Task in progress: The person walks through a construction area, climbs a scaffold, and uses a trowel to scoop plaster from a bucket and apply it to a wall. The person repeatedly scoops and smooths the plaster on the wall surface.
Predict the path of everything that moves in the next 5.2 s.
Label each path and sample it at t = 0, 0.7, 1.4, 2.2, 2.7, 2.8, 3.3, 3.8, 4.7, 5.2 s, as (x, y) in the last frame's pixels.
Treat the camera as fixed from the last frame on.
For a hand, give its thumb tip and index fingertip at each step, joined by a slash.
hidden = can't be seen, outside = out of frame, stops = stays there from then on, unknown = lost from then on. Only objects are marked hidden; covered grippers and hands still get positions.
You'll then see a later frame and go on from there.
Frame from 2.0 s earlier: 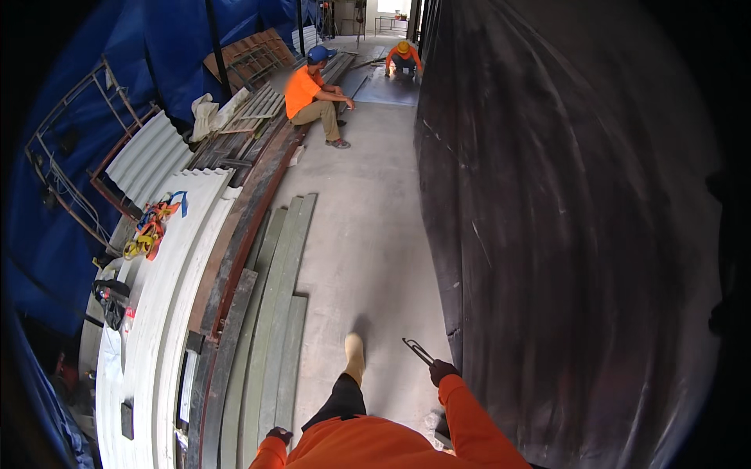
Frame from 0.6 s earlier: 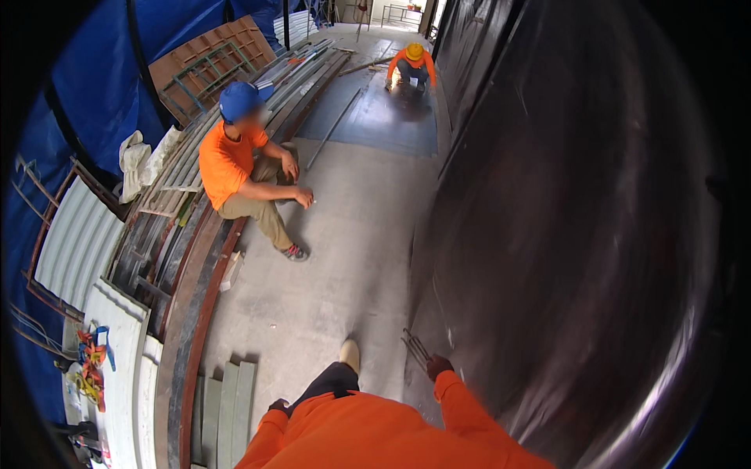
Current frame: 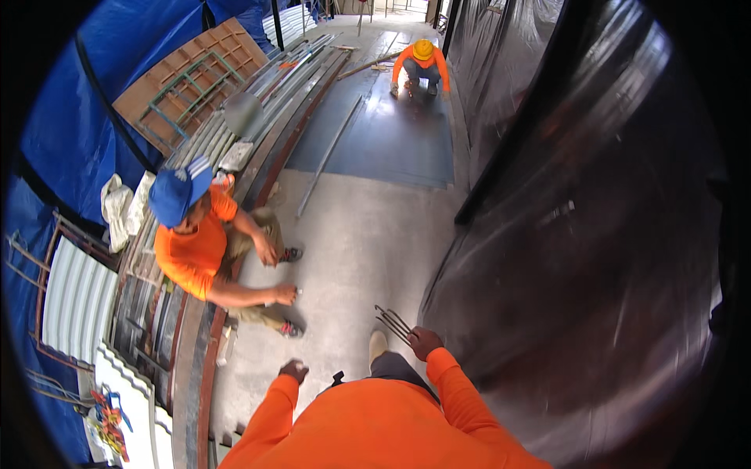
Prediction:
bunch of dark U-shaped rebar clamps: (395, 325) (415, 239) (365, 129) (356, 80) (360, 65) (358, 58) (374, 52) (382, 54) (383, 34) (390, 32)
left hand: (308, 367)/(300, 361) (300, 244)/(298, 251) (285, 155)/(279, 163) (288, 88)/(283, 93) (308, 73)/(304, 78) (311, 74)/(305, 79) (328, 48)/(325, 51) (336, 47)/(331, 50) (345, 34)/(343, 37) (358, 31)/(356, 33)
right hand: (407, 335)/(411, 336) (425, 241)/(428, 246) (373, 131)/(376, 135) (360, 80)/(363, 82) (363, 64)/(365, 67) (362, 57)/(364, 59) (375, 51)/(376, 53) (384, 52)/(385, 55) (384, 33)/(385, 35) (393, 41)/(396, 44)

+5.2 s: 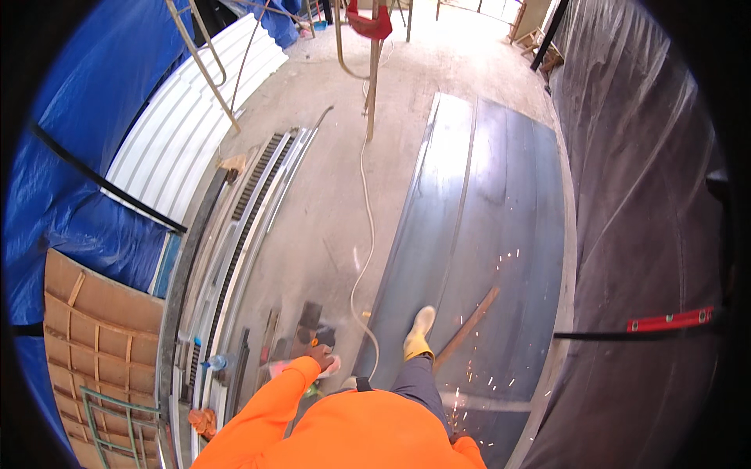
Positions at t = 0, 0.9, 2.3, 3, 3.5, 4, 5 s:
bunch of dark U-shaped rebar clamps: (461, 352) (504, 219) (499, 89) (483, 22) outside outside outside
left hand: (333, 358)/(328, 352) (384, 202)/(373, 204) (434, 42)/(429, 44) (433, 31)/(431, 33) outside outside outside
right hand: (446, 431)/(453, 428) (510, 227)/(510, 232) (502, 90)/(502, 95) (486, 24)/(487, 26) outside outside outside

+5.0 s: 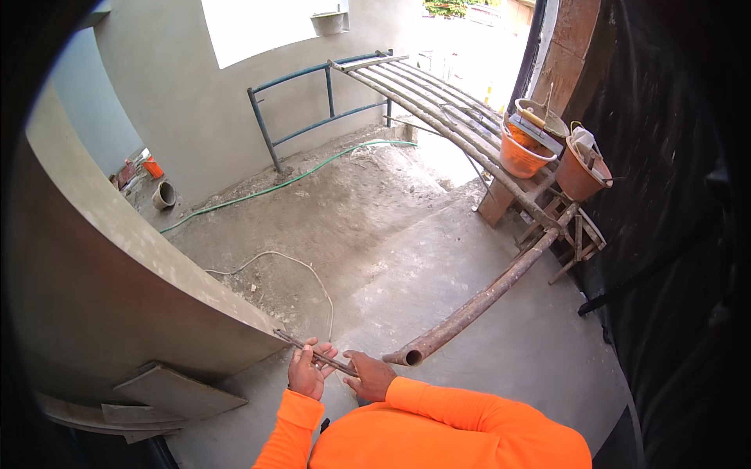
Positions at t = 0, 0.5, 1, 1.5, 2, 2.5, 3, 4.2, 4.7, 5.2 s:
bunch of dark U-shaped rebar clamps: (315, 353) (359, 269) (417, 208) (463, 139) (485, 135) (486, 141) (486, 137) (488, 142) (489, 139) (488, 134)
left hand: (306, 346)/(314, 340) (353, 257)/(360, 259) (419, 208)/(423, 214) (417, 151)/(421, 146) (448, 130)/(454, 108) (449, 130)/(456, 118) (450, 126)/(444, 118) (448, 130)/(442, 127) (450, 132)/(447, 127) (456, 135)/(454, 130)
right hand: (346, 381)/(346, 362) (379, 293)/(381, 297) (412, 233)/(412, 240) (469, 147)/(466, 151) (492, 143)/(488, 145) (492, 149)/(488, 150) (491, 146)/(487, 148) (493, 153)/(488, 158) (492, 150)/(488, 149) (491, 143)/(488, 143)

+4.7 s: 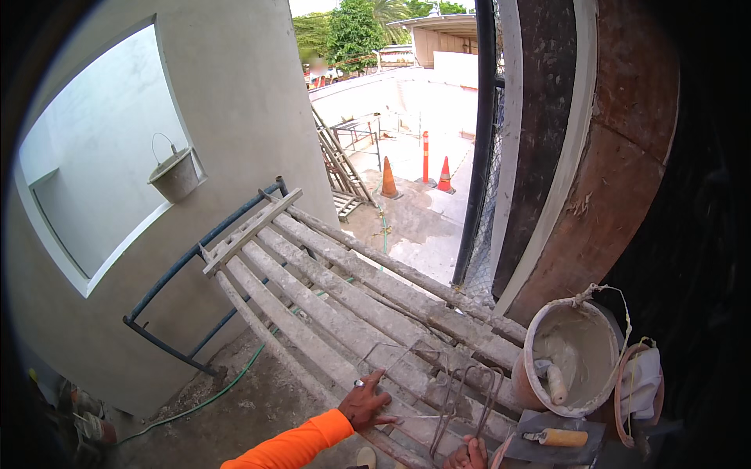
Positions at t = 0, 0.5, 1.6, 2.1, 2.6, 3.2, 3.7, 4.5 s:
cement-coated bent rebar clamp: (390, 399) (395, 407) (407, 401) (402, 397) (406, 385) (400, 355) (353, 359) (349, 369)
cement-coated bent rebar clamp: (422, 358) (422, 358) (422, 358) (422, 358) (422, 358) (422, 358) (422, 358) (400, 326)
left hand: (394, 420)/(386, 400) (404, 426)/(399, 406) (413, 422)/(411, 404) (405, 421)/(403, 401) (413, 401)/(409, 384) (401, 384)/(391, 363) (358, 392)/(341, 371) (345, 407)/(332, 380)
right hand: (474, 441)/(465, 444) (471, 437)/(465, 436) (476, 440)/(466, 440) (478, 446)/(469, 445) (473, 446)/(464, 445) (472, 438)/(463, 437) (457, 426)/(487, 411) (486, 334)/(479, 327)

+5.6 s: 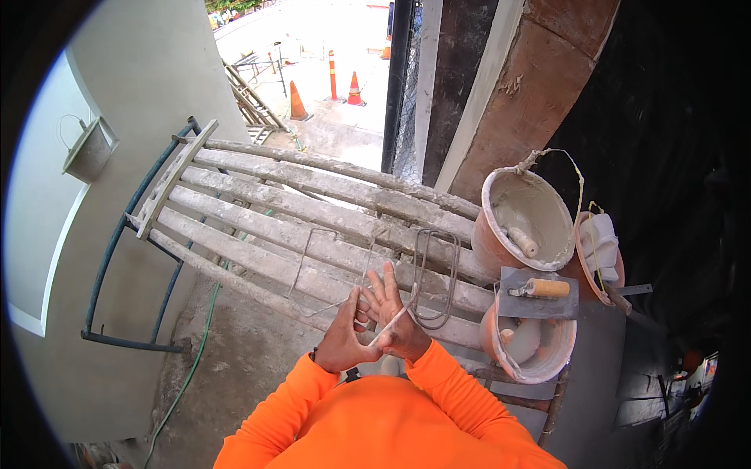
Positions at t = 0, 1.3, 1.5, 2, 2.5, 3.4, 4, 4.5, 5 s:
cement-coated bent rebar clamp: (315, 279) (315, 279) (315, 279) (315, 279) (327, 270) (322, 287) (364, 281) (378, 302) (376, 289)
cement-coated bent rebar clamp: (385, 287) (416, 303) (417, 298) (404, 282) (421, 280) (420, 268) stops
left hand: (384, 349)/(355, 289) (408, 345)/(375, 289) (414, 344)/(378, 292) (414, 326)/(365, 284) (339, 288)/(326, 267) (292, 286)/(291, 265) (375, 330)/(342, 267) (384, 349)/(376, 282) (354, 297)/(320, 262)
right hand: (390, 346)/(386, 267) (423, 323)/(410, 261) (414, 312)/(412, 259) (407, 302)/(413, 282) (432, 314)/(448, 291) (376, 282)/(385, 284) (380, 309)/(383, 251) (390, 340)/(390, 255) (416, 282)/(402, 271)

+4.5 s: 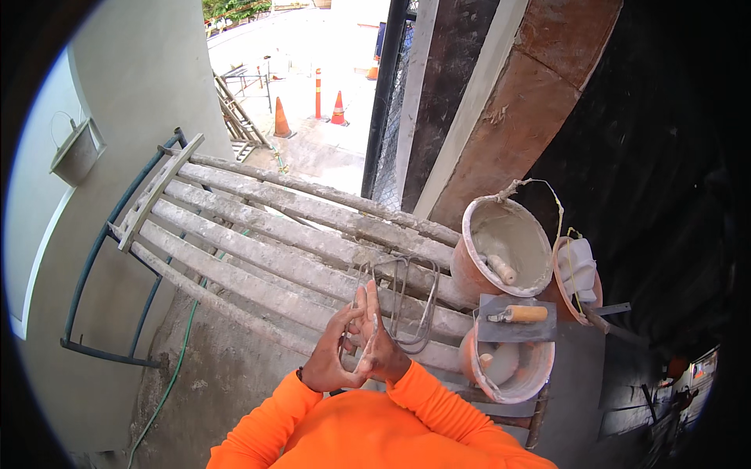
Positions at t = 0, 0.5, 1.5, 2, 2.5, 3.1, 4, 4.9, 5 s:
bunch of dark U-shaped rebar clamps: (413, 305) (413, 305) (413, 305) (413, 305) (413, 305) (409, 298) (263, 211) (174, 210) (175, 208)
cement-coated bent rebar clamp: (359, 328) (331, 323) (325, 327) (343, 316) (401, 305) (405, 295) (263, 211) (172, 212) (174, 210)
cement-coated bent rebar clamp: (398, 299) (398, 299) (398, 299) (398, 299) (398, 299) (399, 291) (270, 214) (175, 212) (176, 210)
left hand: (366, 373)/(357, 309) (337, 324)/(302, 287) (327, 307)/(325, 321) (299, 275)/(310, 294) (394, 318)/(380, 282) (401, 354)/(397, 335) (258, 219)/(250, 234) (168, 240)/(163, 238) (167, 238)/(162, 236)
right hand: (374, 367)/(372, 283) (398, 311)/(384, 298) (355, 314)/(359, 338) (393, 314)/(376, 316) (418, 338)/(431, 319) (403, 330)/(425, 311) (406, 337)/(408, 327) (400, 339)/(407, 333) (392, 343)/(404, 335)

